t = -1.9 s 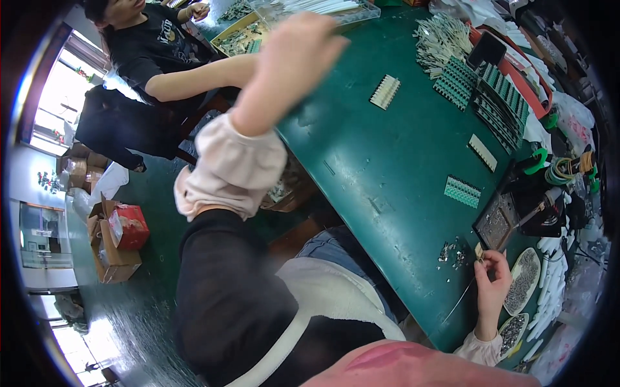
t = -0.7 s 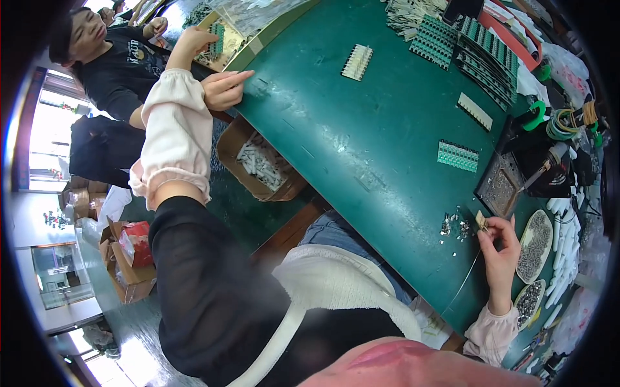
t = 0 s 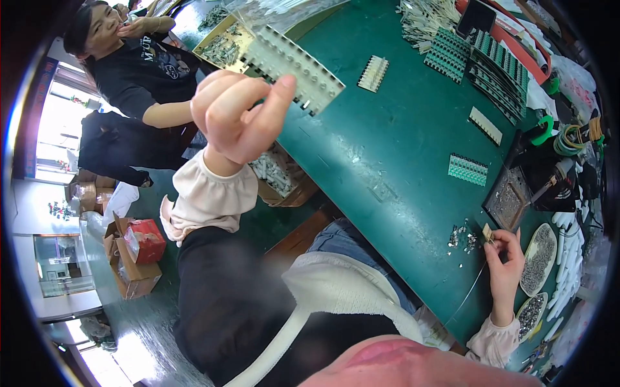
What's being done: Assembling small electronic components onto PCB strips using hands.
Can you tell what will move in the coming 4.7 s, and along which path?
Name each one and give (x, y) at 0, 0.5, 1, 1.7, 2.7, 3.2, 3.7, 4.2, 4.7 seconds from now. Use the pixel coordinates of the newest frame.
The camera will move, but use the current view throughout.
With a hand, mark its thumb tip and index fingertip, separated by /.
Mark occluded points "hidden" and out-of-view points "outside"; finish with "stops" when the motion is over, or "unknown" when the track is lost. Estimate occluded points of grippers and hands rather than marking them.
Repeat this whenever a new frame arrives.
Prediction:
cream-backed PCB strip: (293, 70) (378, 59) (383, 74) (214, 50) hidden hidden hidden hidden hidden
cream-backed PCB strip: (373, 74) (373, 74) (388, 62) (227, 52) hidden hidden hidden hidden hidden
left hand: (280, 78)/(297, 75) (366, 69)/(357, 56) (375, 81)/(377, 60) (216, 57)/(204, 50) (402, 128)/(408, 110) outside outside (471, 166)/(472, 148) (464, 161)/(465, 145)

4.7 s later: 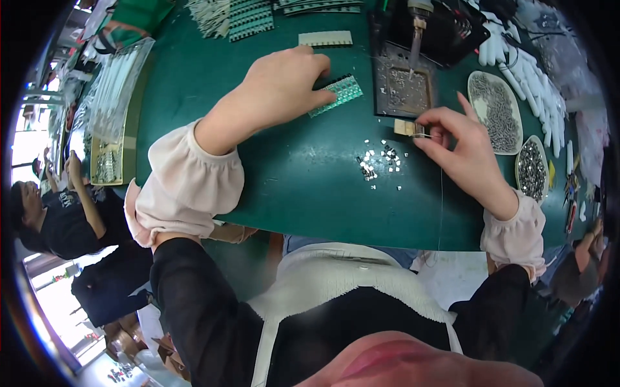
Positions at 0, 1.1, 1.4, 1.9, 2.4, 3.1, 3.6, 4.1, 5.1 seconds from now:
green PCB strip: (337, 95) (379, 74) (384, 84) (390, 84) (390, 62) (399, 67) (404, 76) (394, 71) (391, 76)
thin solder wire: (442, 184) (443, 179) (442, 179) (442, 176) (450, 161) (446, 157) (445, 159) (440, 197) (427, 188)
small tan block tool: (405, 128) (393, 119) (406, 119) (407, 120) hidden hidden hidden hidden hidden
left hand: (326, 90)/(317, 74) (383, 98)/(384, 87) (389, 107)/(392, 92) (389, 111)/(394, 94) (388, 79)/(387, 62) (397, 70)/(391, 47) (396, 66)/(390, 43) (398, 73)/(390, 56) (393, 81)/(392, 63)
right hand: (423, 143)/(423, 127) (413, 131)/(413, 110) (412, 131)/(412, 107) (414, 131)/(412, 107) (440, 106)/(441, 99) (435, 99)/(439, 94) (432, 109)/(436, 101) (413, 162)/(414, 149) (419, 162)/(416, 156)

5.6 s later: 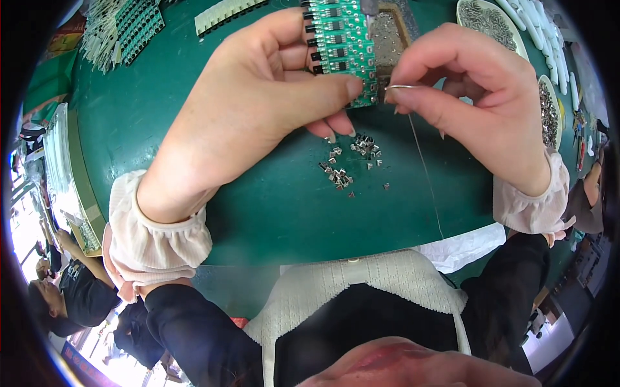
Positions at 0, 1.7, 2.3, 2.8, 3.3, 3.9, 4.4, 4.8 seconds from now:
green PCB strip: (342, 48) (338, 19) (357, 24) (346, 14) (341, 12) (341, 36) (337, 33) (335, 38)
thin solder wire: (418, 143) (447, 135) (438, 132) (379, 184) (382, 186) (427, 139) (434, 142) (449, 154)
left hand: (344, 82)/(340, 46) (349, 34)/outside (358, 23)/outside (346, 30)/outside (347, 28)/outside (344, 73)/(343, 29) (356, 78)/(360, 33) (345, 81)/(354, 44)
right hand: (411, 95)/(401, 81) (412, 58)/(424, 43) (402, 54)/(415, 36) (409, 195)/(401, 175) (404, 182)/(397, 176) (417, 97)/(404, 79) (406, 86)/(393, 67) (400, 94)/(389, 65)

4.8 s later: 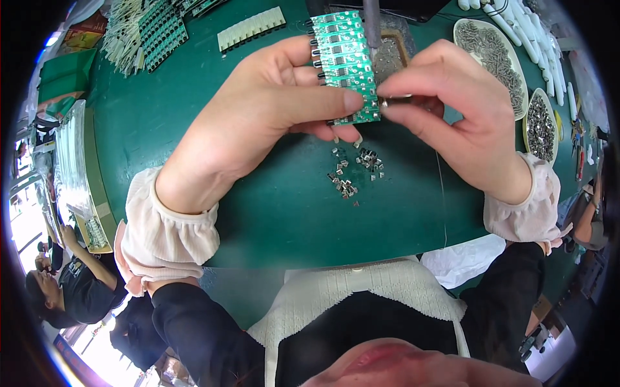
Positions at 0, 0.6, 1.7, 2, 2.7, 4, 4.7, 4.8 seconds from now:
green PCB strip: (345, 66) (348, 72) (347, 67) (346, 52) (345, 47) (346, 50) (337, 60) (337, 60)
thin solder wire: (439, 164) (439, 160) (432, 151) (434, 143) (427, 142) (431, 217) (427, 192) (432, 205)
small tan block tool: (384, 103) (385, 94) (384, 88) hidden hidden hidden hidden hidden
left hand: (352, 104)/(360, 71) (361, 112)/(368, 52) (360, 105)/(367, 47) (358, 86)/(350, 34) (359, 75)/(343, 17) (356, 73)/(341, 14) (352, 80)/(346, 36) (350, 82)/(345, 36)
right hand: (398, 114)/(388, 90) (399, 108)/(392, 80) (396, 100)/(394, 75) (396, 77)/(407, 73) (393, 78)/(407, 68) (392, 162)/(390, 155) (401, 152)/(397, 142) (393, 157)/(391, 148)

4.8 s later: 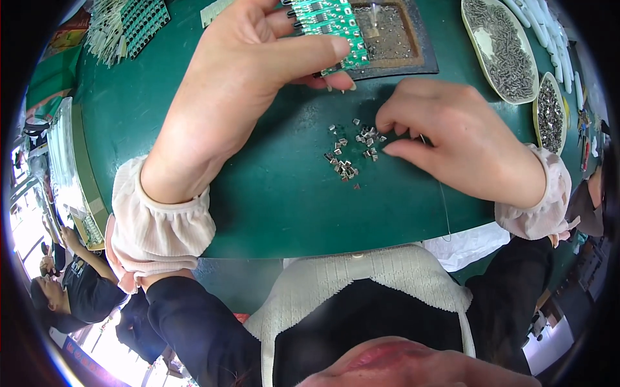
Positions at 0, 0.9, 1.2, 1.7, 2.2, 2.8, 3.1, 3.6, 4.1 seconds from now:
green PCB strip: (330, 23) (354, 52) (349, 58) (354, 61) (352, 54) (350, 43) (338, 26) (341, 11) (345, 9)
thin solder wire: (442, 191) (435, 147) (436, 148) (441, 152) (444, 143) (444, 141) (440, 134) (446, 122) (440, 123)
small tan block tool: hidden hidden hidden hidden (392, 75) (395, 72) (385, 44) hidden hidden
left hand: (346, 46)/outside (364, 72)/(371, 43) (357, 71)/(367, 41) (360, 69)/(375, 45) (341, 67)/(359, 36) (355, 71)/(361, 32) (339, 44)/(341, 6) (349, 33)/outside (348, 20)/outside
right hand: (398, 135)/(395, 124) (414, 86)/(405, 64) (412, 79)/(402, 64) (401, 88)/(393, 71) (400, 86)/(389, 53) (406, 85)/(399, 44) (420, 65)/(422, 49) (403, 39)/(422, 31) (396, 38)/(414, 31)

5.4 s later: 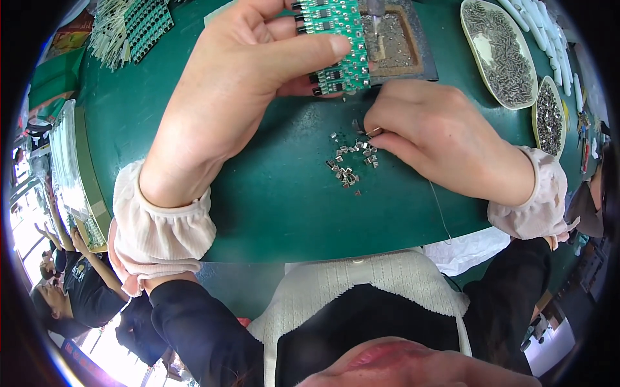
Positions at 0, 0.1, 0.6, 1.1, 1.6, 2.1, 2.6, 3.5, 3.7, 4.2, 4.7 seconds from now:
green PCB strip: (336, 33) (332, 34) (333, 34) (352, 63) (350, 59) (354, 65) (357, 54) (354, 40) (355, 40) (356, 40) (330, 33)
thin solder wire: (433, 191) (430, 188) (430, 179) (418, 148) (432, 148) (438, 149) (428, 155) (447, 130) (445, 133) (450, 132) (416, 158)
small tan block tool: hidden hidden hidden hidden (391, 81) (395, 78) (396, 65) hidden hidden hidden hidden
left hand: (344, 47)/(344, 10) (338, 49)/(342, 12) (340, 47)/(343, 17) (359, 75)/(364, 41) (340, 63)/(353, 42) (362, 77)/(363, 39) (356, 69)/(356, 27) (345, 26)/outside (348, 26)/outside (342, 39)/outside (322, 22)/outside
right hand: (384, 137)/(381, 124) (391, 137)/(386, 124) (395, 130)/(388, 116) (405, 86)/(398, 69) (404, 97)/(391, 72) (407, 84)/(403, 60) (400, 84)/(400, 55) (405, 42)/(421, 35) (402, 43)/(417, 38) (414, 28)/(427, 30) (384, 107)/(380, 97)

